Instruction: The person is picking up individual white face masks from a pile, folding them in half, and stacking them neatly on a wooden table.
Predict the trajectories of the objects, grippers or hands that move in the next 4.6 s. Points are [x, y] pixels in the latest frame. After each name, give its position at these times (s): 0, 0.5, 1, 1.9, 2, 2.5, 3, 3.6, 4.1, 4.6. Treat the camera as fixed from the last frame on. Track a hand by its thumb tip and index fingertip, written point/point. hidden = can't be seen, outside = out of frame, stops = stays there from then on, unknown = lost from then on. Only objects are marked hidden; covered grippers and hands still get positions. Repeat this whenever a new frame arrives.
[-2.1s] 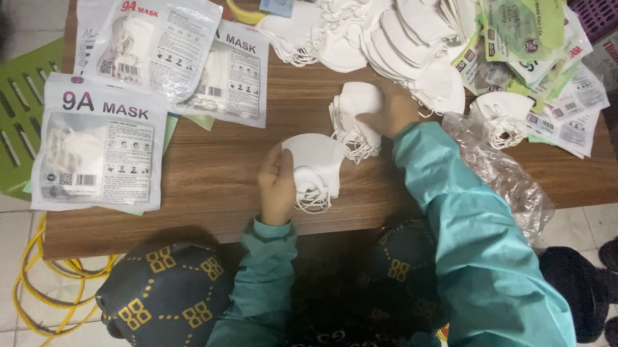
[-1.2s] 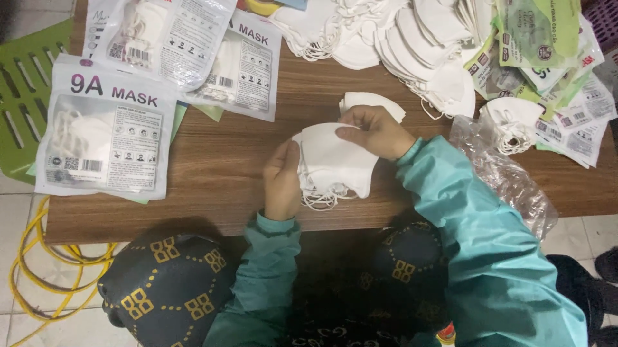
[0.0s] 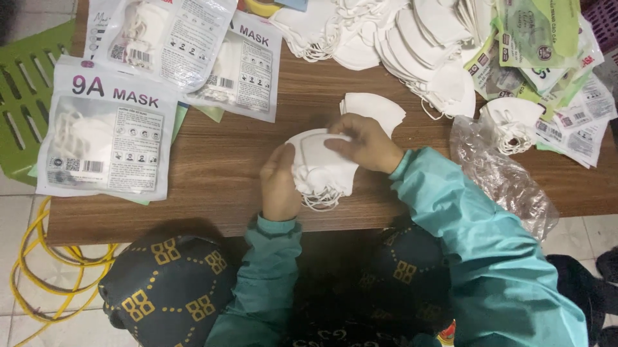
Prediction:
white face mask: [328, 161] [325, 162] [318, 155] [313, 153] [306, 154] hidden hidden hidden hidden hidden
white face mask: [375, 112] [375, 112] [375, 112] [368, 106] [353, 130] [327, 155] [323, 154] [321, 153] [313, 153] hidden
white face mask: hidden hidden hidden hidden hidden [373, 113] [373, 113] [367, 117] [370, 124] [332, 160]
left hand: [294, 144]/[303, 140] [314, 149]/[314, 140] [296, 146]/[295, 135] [286, 144]/[284, 135] [289, 142]/[289, 132] [293, 147]/[297, 136] [295, 146]/[296, 136] [293, 144]/[296, 135] [287, 145]/[288, 136] [303, 148]/[309, 139]
right hand: [329, 143]/[331, 137] [323, 145]/[327, 140] [363, 120]/[381, 91] [384, 87]/[388, 79] [364, 110]/[367, 99] [330, 137]/[331, 133] [363, 123]/[381, 89] [376, 105]/[380, 97] [372, 103]/[376, 96] [328, 139]/[329, 136]

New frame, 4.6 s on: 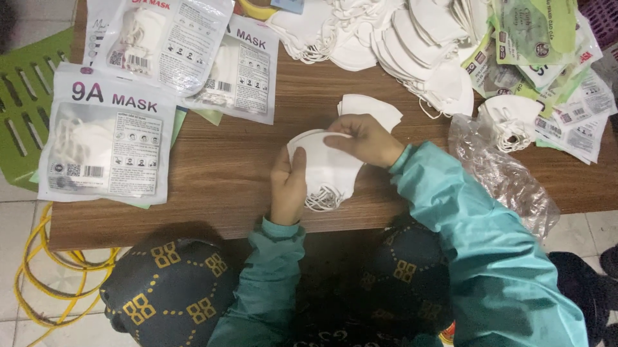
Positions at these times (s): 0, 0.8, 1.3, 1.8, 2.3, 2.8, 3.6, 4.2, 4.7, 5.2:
white face mask: [372, 110] [372, 110] [362, 116] [364, 112] [330, 157] [330, 158] [328, 159] [327, 160] hidden hidden
white face mask: hidden hidden hidden hidden [365, 114] [365, 114] [364, 121] [356, 118] [346, 147] [328, 160]
right hand: [325, 140]/[326, 137] [359, 123]/[374, 92] [360, 123]/[372, 102] [377, 94]/[379, 84] [330, 139]/[329, 135] [354, 109]/[355, 106] [370, 111]/[370, 99] [366, 93]/[367, 87] [347, 121]/[345, 120] [348, 118]/[352, 106]

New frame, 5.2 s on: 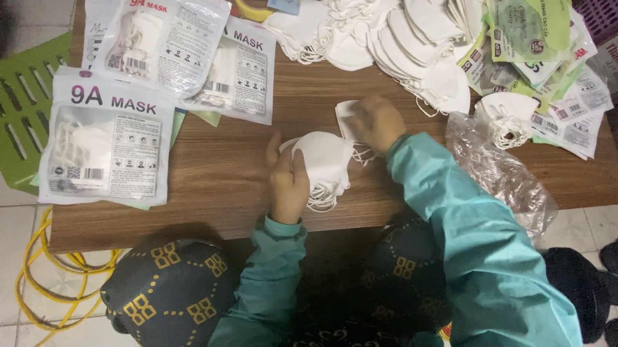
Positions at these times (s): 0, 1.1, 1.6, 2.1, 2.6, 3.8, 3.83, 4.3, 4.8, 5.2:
white face mask: [323, 158] [305, 152] hidden hidden hidden hidden hidden hidden hidden hidden
white face mask: [350, 118] [360, 106] [329, 160] [320, 152] [313, 151] hidden hidden hidden hidden hidden
white face mask: hidden hidden [352, 109] [352, 109] [359, 120] [326, 154] [326, 154] [325, 156] [323, 152] [334, 137]
left hand: [297, 153]/[297, 145] [279, 147]/[285, 136] [294, 148]/[307, 141] [292, 145]/[298, 135] [282, 144]/[286, 138] [286, 146]/[299, 137] [287, 146]/[300, 137] [292, 150]/[305, 143] [279, 152]/[280, 143] [282, 146]/[292, 137]
right hand: [345, 118]/[348, 106] [378, 85]/[381, 77] [329, 136]/[331, 134] [338, 117]/[335, 120] [362, 121]/[374, 100] [332, 129]/[331, 125] [331, 129]/[332, 126] [330, 131]/[329, 128] [345, 138]/[341, 125] [353, 120]/[353, 105]

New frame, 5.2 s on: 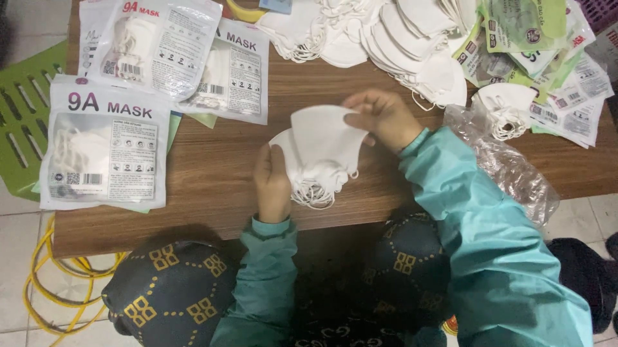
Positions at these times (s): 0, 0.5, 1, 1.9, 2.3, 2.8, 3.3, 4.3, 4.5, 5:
stack of white face masks: [314, 166] [313, 176] [316, 172] [328, 181] [362, 154] [351, 138] [318, 142] [310, 141] [310, 138] [329, 153]
white face mask: [326, 137] [305, 157] [311, 164] hidden hidden hidden hidden hidden hidden hidden
small stack of white face masks: hidden hidden hidden hidden hidden [554, 160] [478, 146] [471, 59] stops
white face mask: hidden hidden hidden hidden hidden hidden hidden [375, 122] [372, 129] [339, 149]
left hand: [276, 147]/[287, 138] [299, 157]/[281, 134] [296, 160]/[297, 148] [316, 160]/[311, 150] [352, 136]/[349, 125] [332, 124]/[333, 111] [306, 122]/[307, 110] [304, 115]/[303, 110] [308, 111]/[303, 110] [329, 118]/[330, 124]
right hand: [347, 119]/[347, 103] [317, 161]/[312, 150] [289, 278]/[274, 258] [327, 162]/[325, 147] [374, 93]/[375, 89] [393, 102]/[400, 92] [368, 119]/[378, 110] [381, 112]/[383, 103] [373, 107]/[380, 97] [337, 120]/[341, 108]

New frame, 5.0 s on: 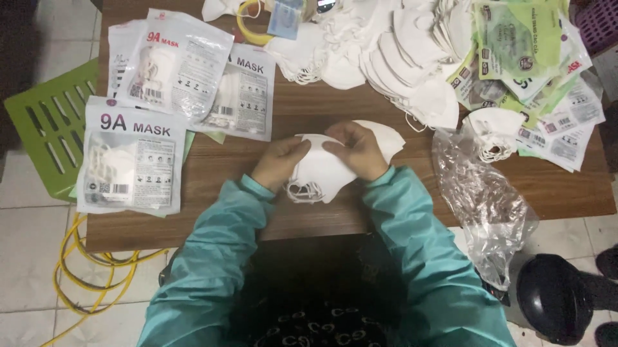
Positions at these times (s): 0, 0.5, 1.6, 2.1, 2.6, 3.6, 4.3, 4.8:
left hand: [313, 141]/[316, 143] [306, 137]/[312, 144] [301, 137]/[301, 138] [311, 142]/[317, 148] [308, 147]/[314, 149] [301, 140]/[306, 143] [301, 139]/[305, 142] [295, 134]/[297, 135]
right hand: [321, 141]/[326, 130] [313, 146]/[316, 133] [328, 142]/[332, 134] [319, 151]/[322, 143] [341, 134]/[340, 129] [362, 141]/[370, 122] [370, 136]/[373, 126] [373, 130]/[376, 124]

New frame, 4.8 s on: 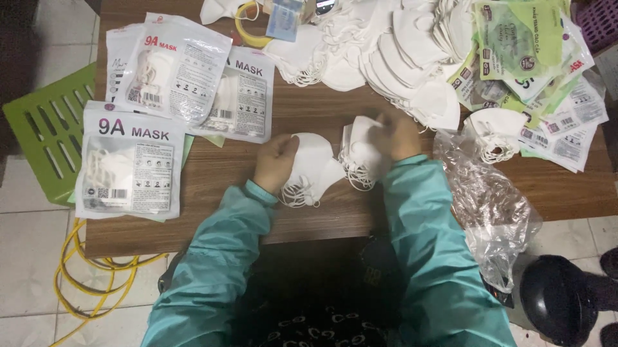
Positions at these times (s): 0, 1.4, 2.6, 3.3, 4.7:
stack of white face masks: [312, 169] [295, 163] [299, 151] [306, 168] [309, 163]
white face mask: [367, 143] [291, 134] [301, 144] hidden hidden
white face mask: hidden [377, 144] [359, 142] [325, 172] [314, 158]
left hand: [295, 137]/[297, 137] [268, 121]/[272, 108] [288, 132]/[290, 125] [302, 139]/[307, 135] [295, 136]/[301, 132]
right hand: [373, 131]/[376, 125] [303, 172]/[307, 143] [363, 130]/[365, 124] [322, 153]/[323, 149] [360, 147]/[374, 125]

